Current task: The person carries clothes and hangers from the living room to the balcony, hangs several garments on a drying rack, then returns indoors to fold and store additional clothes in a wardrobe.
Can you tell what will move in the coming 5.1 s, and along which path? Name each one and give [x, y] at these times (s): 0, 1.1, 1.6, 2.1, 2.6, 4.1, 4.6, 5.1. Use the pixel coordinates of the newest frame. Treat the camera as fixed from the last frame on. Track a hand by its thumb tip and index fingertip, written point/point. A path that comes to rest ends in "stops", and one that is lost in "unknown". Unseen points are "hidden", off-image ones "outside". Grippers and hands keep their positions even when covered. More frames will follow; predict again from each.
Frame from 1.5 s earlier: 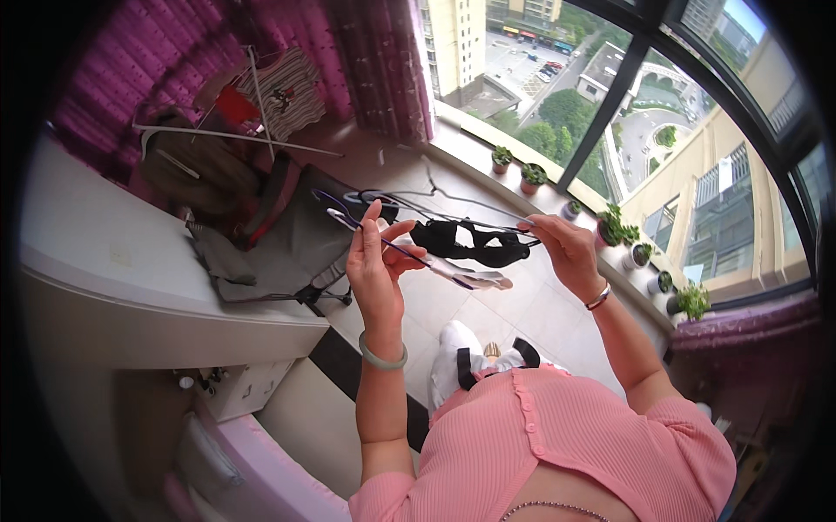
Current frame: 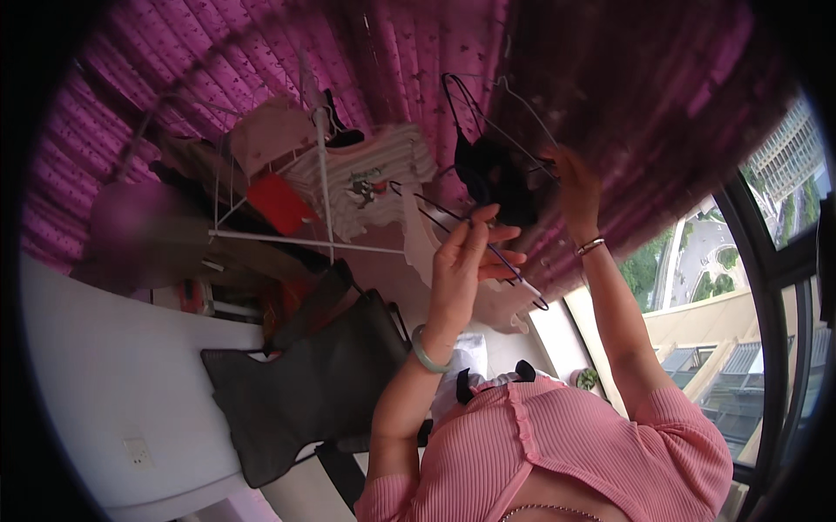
black bra on a thin hanger: [496, 180] [355, 85] [350, 102] [330, 111] [341, 112] [335, 117] [335, 117] hidden
pale underwear on a purple hanger: [464, 268] [375, 39] [362, 38] [369, 64] [354, 76] [350, 102] [348, 113] hidden
left hand: [475, 226]/[491, 212] [389, 28]/[401, 29] [379, 28]/[389, 26] [373, 62]/[382, 62] [354, 73]/[361, 74] [335, 102]/[340, 101] [360, 122]/[360, 123] [309, 385]/[308, 355]
right hand: [557, 157]/[550, 147] [366, 62]/[365, 61] [360, 71]/[356, 67] [347, 107]/[338, 106] [349, 89]/[349, 88] [355, 104]/[342, 102] [350, 99]/[343, 96] [310, 271]/[299, 303]

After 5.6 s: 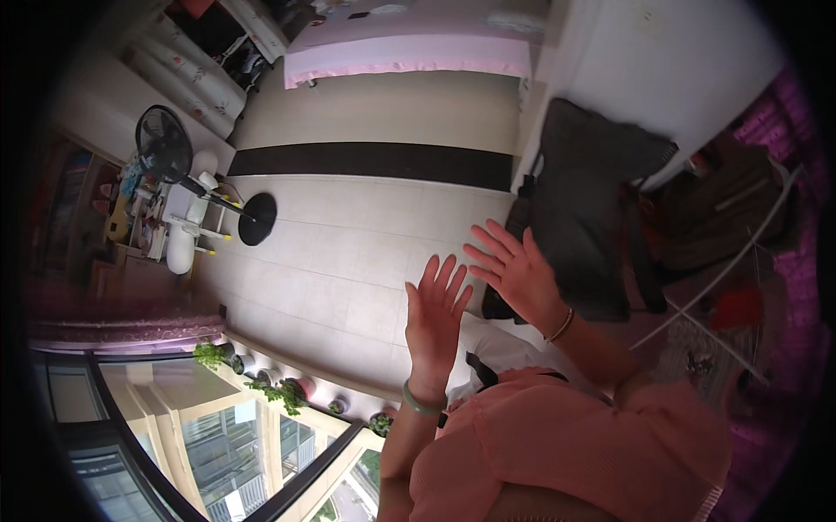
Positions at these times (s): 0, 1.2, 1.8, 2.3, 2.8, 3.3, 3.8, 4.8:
dark red garment with white trim: hidden [317, 21] [317, 21] [317, 21] [317, 21] [317, 21] [317, 21] outside
left hand: [406, 284]/[434, 255] [220, 93]/[233, 84] [219, 58]/[225, 51] [212, 47]/[218, 43] [232, 27]/[239, 25] [251, 14]/[256, 13] [288, 11]/[291, 14] outside
right hand: [532, 229]/[487, 223] [268, 54]/[264, 58] [255, 21]/[250, 28] [242, 22]/[238, 28] [260, 10]/[258, 13] [275, 6]/[273, 8] [301, 17]/[302, 19] [318, 3]/[320, 7]

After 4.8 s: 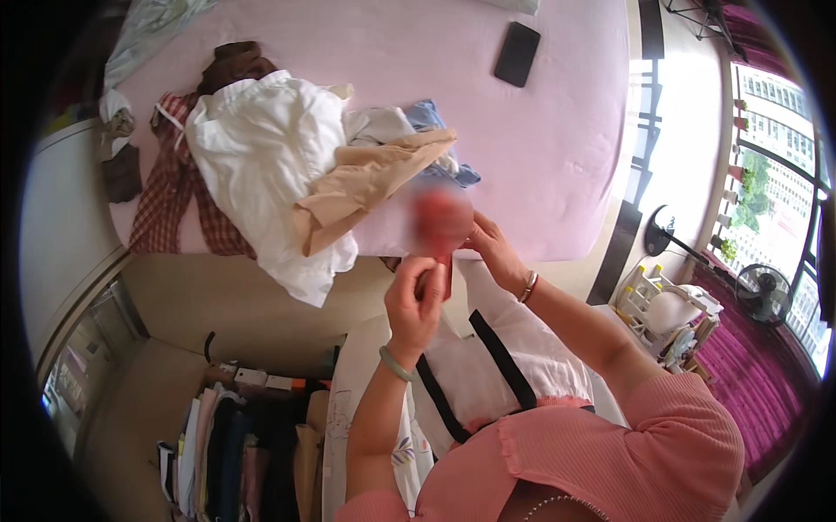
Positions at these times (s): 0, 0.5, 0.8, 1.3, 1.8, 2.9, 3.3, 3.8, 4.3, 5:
dark red garment with white trim: [441, 222] [339, 218] [289, 254] [238, 188] [171, 174] [135, 20] stops
khaki and white garment: [116, 124] [116, 124] [116, 124] [116, 124] [116, 124] [116, 124] [109, 130] [86, 176] [107, 159] [107, 159]
left hand: [442, 272]/[436, 265] [323, 313]/[317, 300] [266, 239]/[267, 211] [170, 207]/[167, 193] [135, 186]/[151, 177] [132, 196]/[138, 206] [138, 184]/[148, 190] [129, 210]/[141, 204] [153, 170]/[164, 165] [185, 153]/[196, 147]
right hand: [461, 225]/[447, 217] [400, 173]/[326, 167] [285, 240]/[258, 208] [334, 151]/[316, 126] [197, 128]/[192, 110] [116, 42]/[128, 20] [113, 124]/[119, 108] [107, 167]/[103, 163] [213, 111]/[218, 90] [232, 87]/[243, 76]

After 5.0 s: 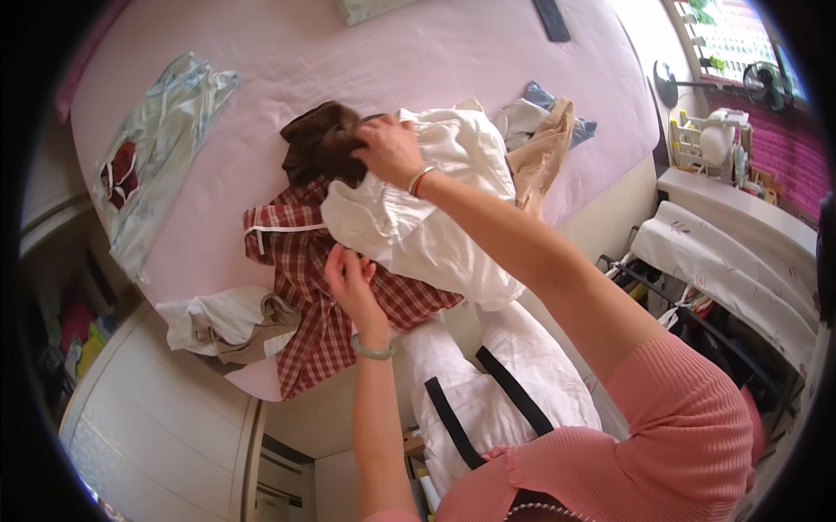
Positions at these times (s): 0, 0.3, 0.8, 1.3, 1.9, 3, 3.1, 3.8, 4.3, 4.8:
dark brown shorts: [324, 144] [341, 219] [286, 336] [424, 368] [468, 488] [338, 430] [331, 323] [320, 266] stops
white shorts: [431, 209] [431, 209] [432, 219] [427, 222] [474, 399] [391, 355] [387, 291] [378, 211] stops
peach undershorts: [542, 157] [542, 157] [542, 157] [542, 157] [542, 157] [542, 157] [520, 165] [522, 340] outside outside
left hand: [346, 253]/[342, 243] [297, 262]/[311, 236] [241, 427]/[238, 396] [402, 375]/[374, 357] [486, 489]/[473, 476] [338, 449]/[332, 452] [342, 341]/[305, 328] [475, 373]/[476, 323] outside outside
right hand: [354, 156]/[357, 139] [405, 294]/[390, 276] [423, 171]/[421, 166] [456, 192]/[462, 182] [548, 481]/[541, 489] [537, 202]/[529, 194] [535, 164]/[533, 165] [557, 392]/[553, 379] [575, 461]/[566, 468] outside

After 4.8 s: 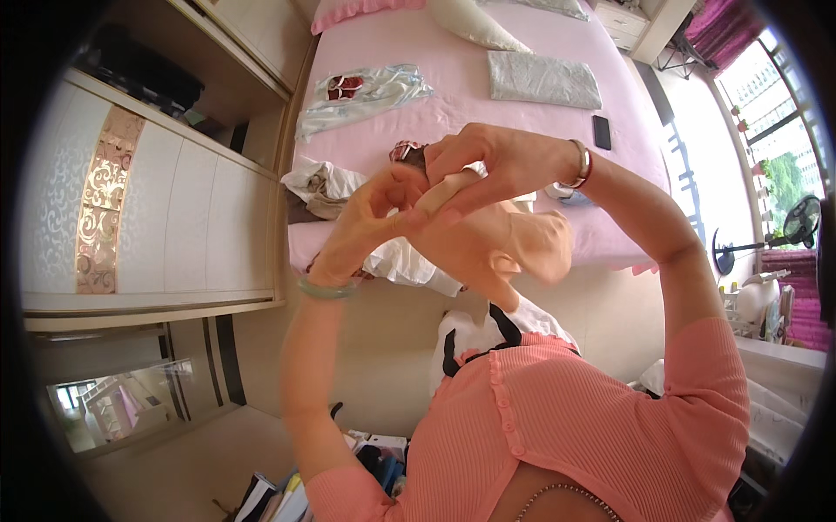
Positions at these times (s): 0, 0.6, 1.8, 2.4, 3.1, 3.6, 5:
peach undershorts: [486, 238] [437, 200] [429, 257] [461, 218] [456, 225] [444, 239] [413, 254]
left hand: [427, 224]/[432, 192] [324, 207]/[299, 203] [384, 177]/[412, 185] [414, 204]/[427, 175] [404, 223]/[423, 216] [392, 225]/[414, 214] [416, 259]/[419, 254]
right hand: [451, 220]/[460, 203] [549, 160]/[561, 140] [409, 184]/[427, 169] [458, 174]/[468, 149] [485, 155]/[476, 151] [478, 180]/[460, 185] [436, 237]/[441, 226]

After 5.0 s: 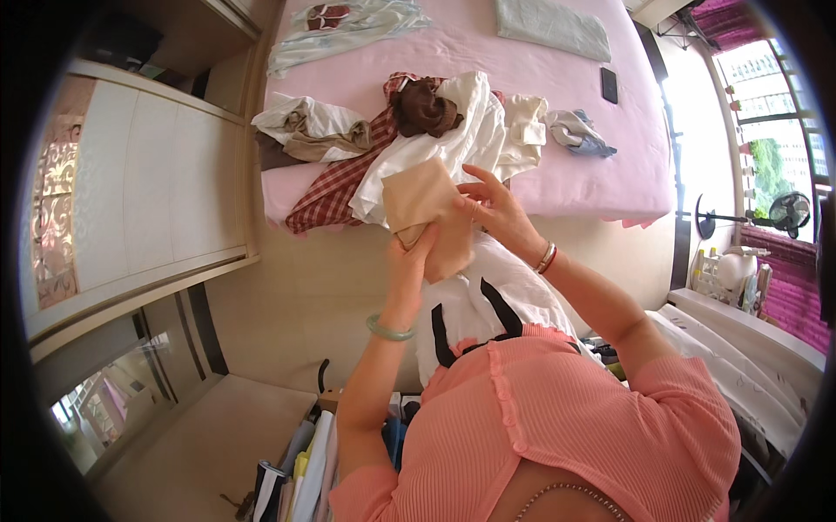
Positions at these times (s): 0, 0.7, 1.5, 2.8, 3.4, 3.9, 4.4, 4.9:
dark brown shorts: [425, 108] [425, 108] [403, 99] [143, 431] [137, 419] [130, 406] [116, 389] [106, 376]
white shorts: [438, 146] [438, 146] [453, 119] [143, 392] [137, 395] [136, 408] [131, 388] [110, 362]
peach undershorts: [428, 215] [436, 195] [395, 160] [142, 436] [143, 427] [122, 398] [114, 380] [96, 363]
left hand: [437, 225]/[435, 215] [432, 178]/[415, 179] [394, 138]/[380, 135] [126, 434]/[122, 426] [129, 421]/[131, 416] [119, 403]/[123, 404] [116, 391]/[117, 391] [100, 379]/[103, 371]
right hand: [461, 196]/[460, 181] [471, 136]/[471, 136] [463, 131]/[470, 125] [121, 410]/[122, 407] [130, 426]/[130, 424] [122, 406]/[114, 390] [108, 376]/[111, 375] [94, 360]/[95, 358]

